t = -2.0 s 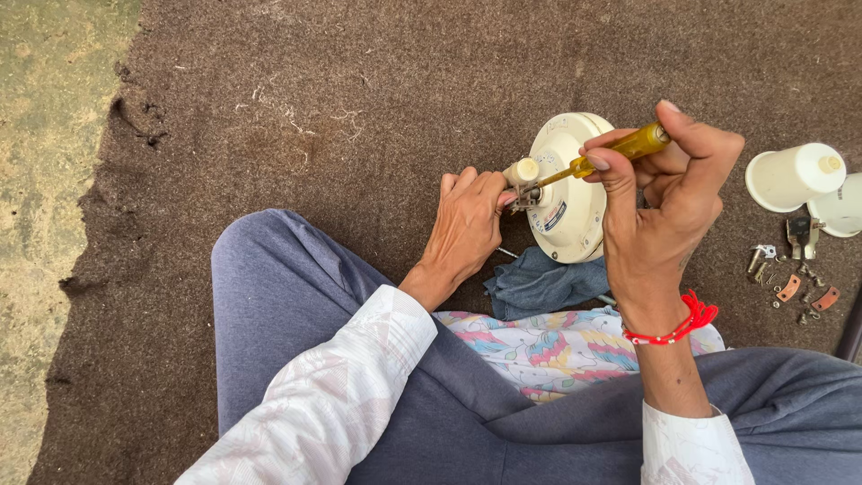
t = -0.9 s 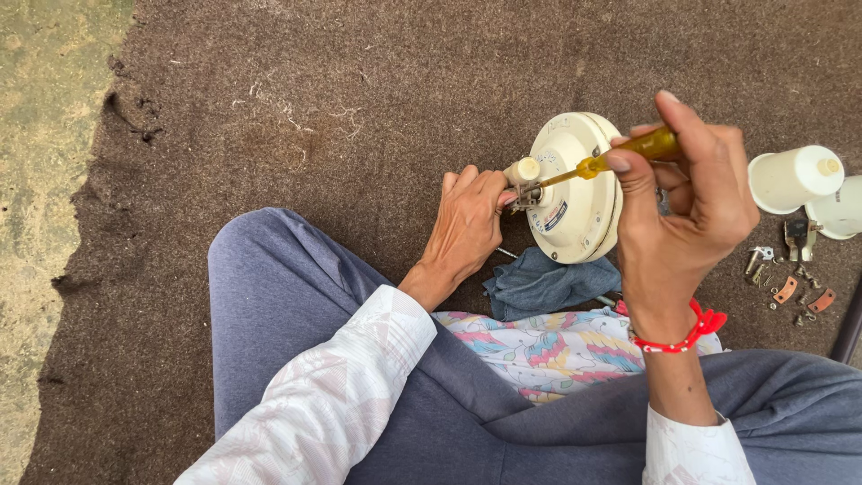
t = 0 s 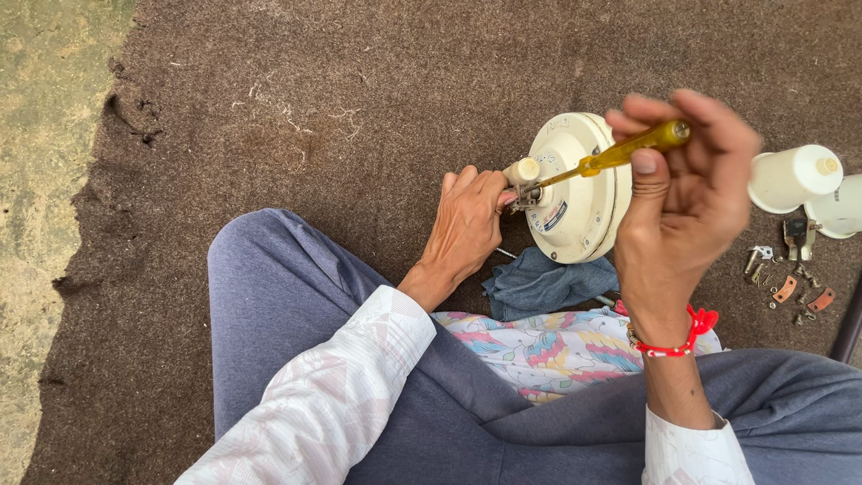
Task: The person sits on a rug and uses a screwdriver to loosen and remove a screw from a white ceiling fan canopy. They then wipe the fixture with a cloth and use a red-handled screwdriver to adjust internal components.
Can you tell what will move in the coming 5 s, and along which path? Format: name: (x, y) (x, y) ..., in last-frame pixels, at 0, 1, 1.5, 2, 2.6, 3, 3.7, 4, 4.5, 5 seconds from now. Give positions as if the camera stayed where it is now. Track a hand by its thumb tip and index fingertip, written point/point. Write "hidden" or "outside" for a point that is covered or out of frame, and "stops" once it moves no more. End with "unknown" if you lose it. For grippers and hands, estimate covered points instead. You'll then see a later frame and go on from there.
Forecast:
yellow-handled screwdriver: (610, 158) (601, 167) (612, 158) (693, 172) (548, 195) (649, 155) (606, 162) (601, 160) (589, 158) (590, 161)
right hand: (640, 143)/(675, 104) (609, 149)/(644, 115) (656, 144)/(684, 100) (643, 141)/(646, 136) (527, 185)/(541, 184) (697, 126)/(697, 113) (632, 135)/(652, 133) (633, 139)/(639, 120) (613, 137)/(637, 117) (609, 142)/(630, 116)

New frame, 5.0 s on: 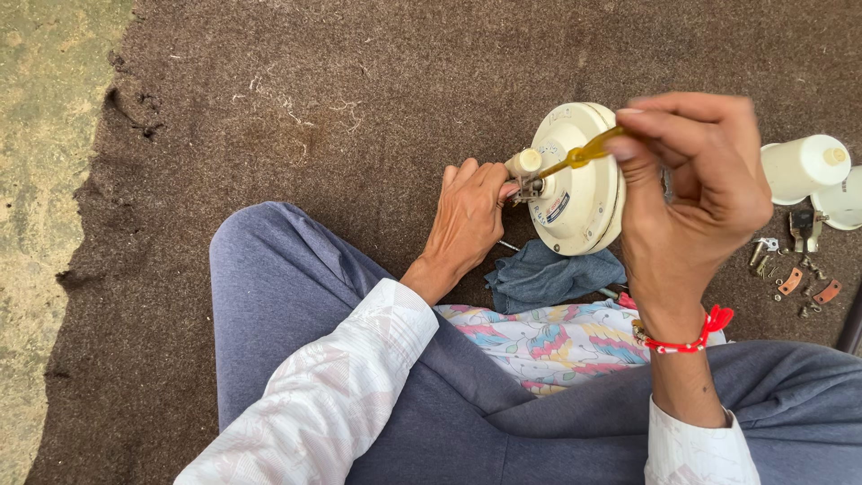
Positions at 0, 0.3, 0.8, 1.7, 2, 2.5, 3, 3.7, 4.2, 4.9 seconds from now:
yellow-handled screwdriver: (593, 150) (592, 151) (603, 145) (617, 172) (548, 190) (546, 188) (549, 189) stops
right hand: (612, 130)/(634, 103) (608, 127)/(628, 92) (632, 121)/(645, 86) (576, 153)/(588, 153) (531, 179)/(541, 179) stops

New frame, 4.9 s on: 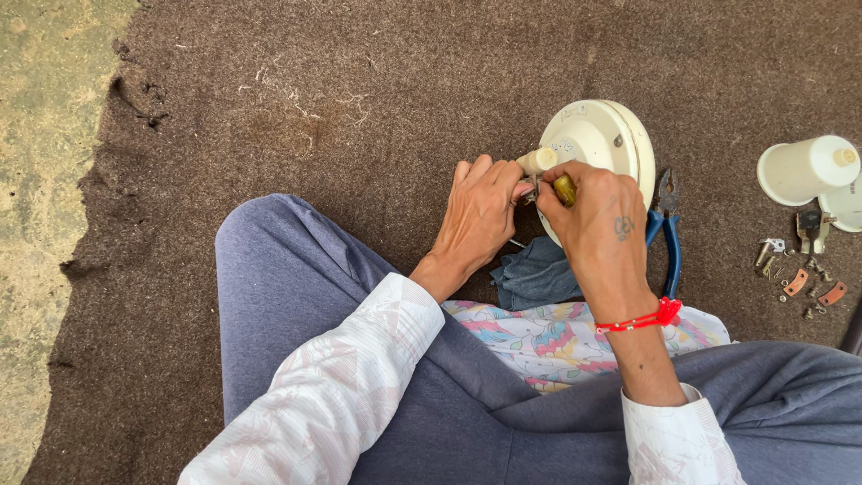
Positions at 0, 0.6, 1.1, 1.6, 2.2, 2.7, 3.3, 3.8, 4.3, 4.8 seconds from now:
yellow-handled screwdriver: (564, 190) (567, 189) (568, 197) (506, 256) (519, 305) stops
left hand: (528, 185)/(516, 190) (527, 185)/(516, 192) (523, 187)/(514, 192) (522, 188)/(516, 193) (520, 188)/(512, 194) (524, 183)/(516, 173) (549, 201)/(541, 131) (547, 206)/(545, 142) stops
right hand: (544, 183)/(552, 174) (544, 182)/(554, 175) (542, 199)/(545, 194) (490, 266)/(501, 261) (525, 262)/(520, 237) (552, 207)/(554, 162) (553, 221)/(549, 160) (554, 220)/(556, 154) stops

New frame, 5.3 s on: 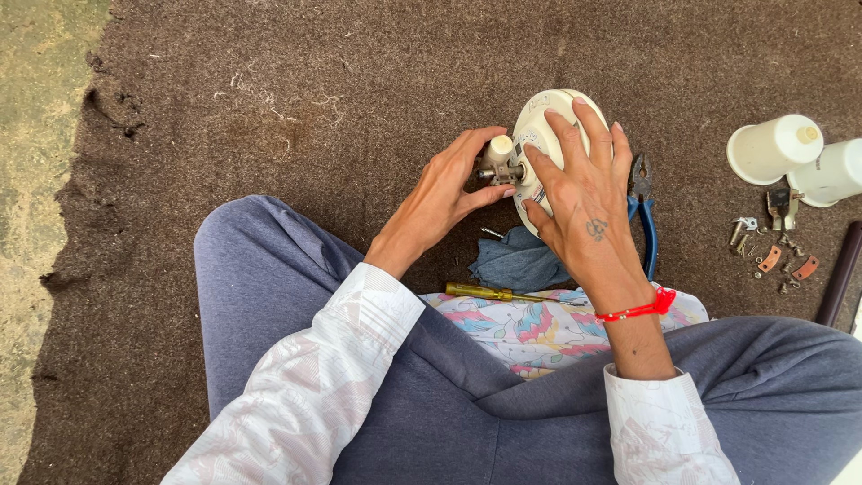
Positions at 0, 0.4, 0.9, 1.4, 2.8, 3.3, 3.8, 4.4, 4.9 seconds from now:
round white ceiling fan motor housing: (563, 164) (562, 165) (562, 165) (561, 163) (564, 164) (565, 165) (565, 166) (573, 165) (584, 167)
cream capacitor with metal clamp: (498, 154) (496, 155) (495, 155) (488, 153) (482, 159) (475, 162) (476, 164) (478, 173) (507, 189)
left hand: (513, 191)/(504, 131) (512, 192)/(502, 132) (512, 192)/(501, 133) (508, 187)/(494, 128) (500, 190)/(489, 138) (493, 190)/(470, 145) (485, 195)/(470, 144) (494, 206)/(483, 157) (517, 218)/(514, 168)
right hand: (530, 209)/(528, 150) (530, 209)/(529, 151) (532, 208)/(530, 149) (536, 207)/(535, 148) (539, 207)/(536, 150) (538, 208)/(536, 147) (540, 207)/(537, 148) (544, 204)/(553, 142) (565, 203)/(583, 144)

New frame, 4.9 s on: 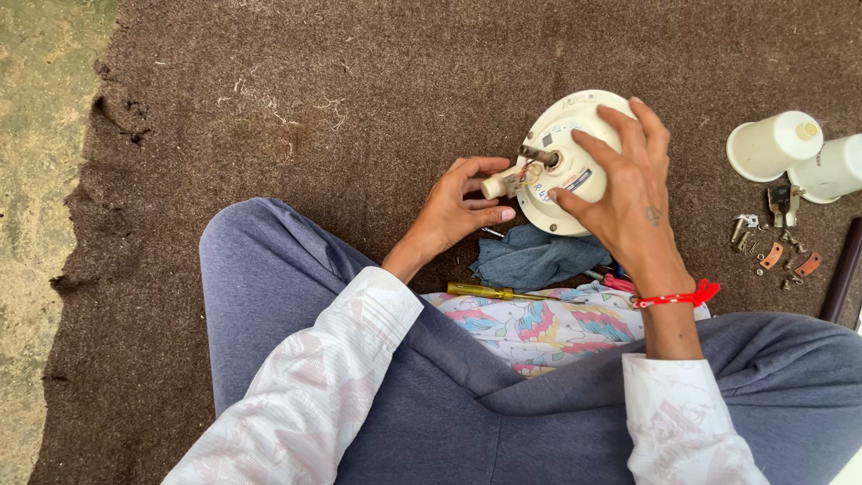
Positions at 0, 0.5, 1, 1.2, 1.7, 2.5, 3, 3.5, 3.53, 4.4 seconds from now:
round white ceiling fan motor housing: (576, 163) (571, 174) (524, 159) stops
cream capacitor with metal clamp: (501, 186) (520, 150) (487, 120) (488, 130) (492, 136) (503, 108) (551, 98) (545, 104) stops
blue-grey cloth rag: (533, 257) (533, 257) (533, 257) (533, 257) (533, 257) (533, 257) (533, 257) (533, 257) (533, 257) (542, 231)
left hand: (512, 215)/(508, 165) (512, 203)/(499, 154) (475, 168)/(446, 125) (463, 173)/(439, 127) (463, 174)/(441, 134) (505, 147)/(499, 87) (517, 118)/(534, 64) (496, 140)/(504, 94) (492, 146)/(499, 106) (491, 180)/(491, 189)
right hand: (559, 199)/(575, 140) (568, 188)/(603, 147) (513, 200)/(566, 134) (505, 209)/(569, 134) (539, 199)/(586, 137) (547, 214)/(556, 192) (550, 209)/(558, 188) (551, 213)/(559, 195) (550, 216)/(558, 198) (559, 192)/(564, 184)

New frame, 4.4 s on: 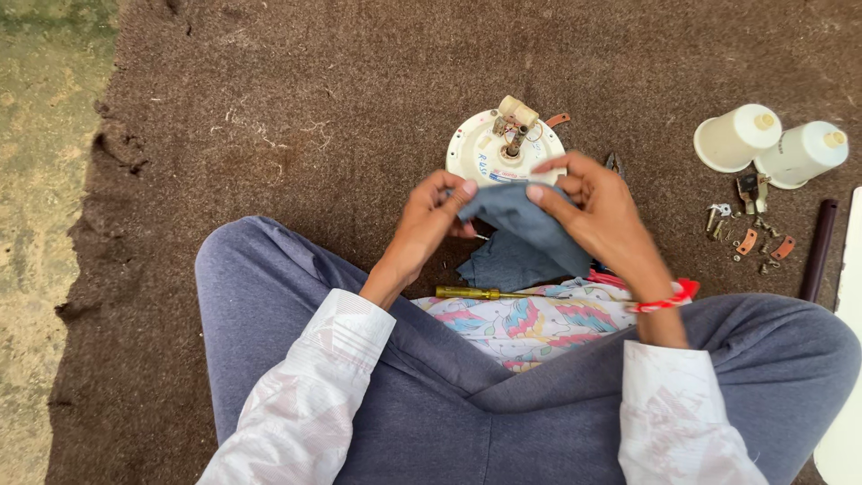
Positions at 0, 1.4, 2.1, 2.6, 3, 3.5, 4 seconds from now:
blue-grey cloth rag: (523, 232) (485, 204) (494, 174) (494, 209) (505, 164) (505, 170) (485, 182)
left hand: (470, 185)/(471, 194) (466, 197)/(458, 193) (485, 183)/(472, 141) (476, 213)/(473, 193) (497, 178)/(496, 139) (496, 197)/(501, 158) (473, 202)/(480, 167)
right hand: (535, 193)/(540, 185) (503, 216)/(490, 186) (505, 204)/(520, 172) (508, 219)/(501, 195) (519, 184)/(528, 155) (517, 193)/(521, 167) (494, 214)/(496, 189)

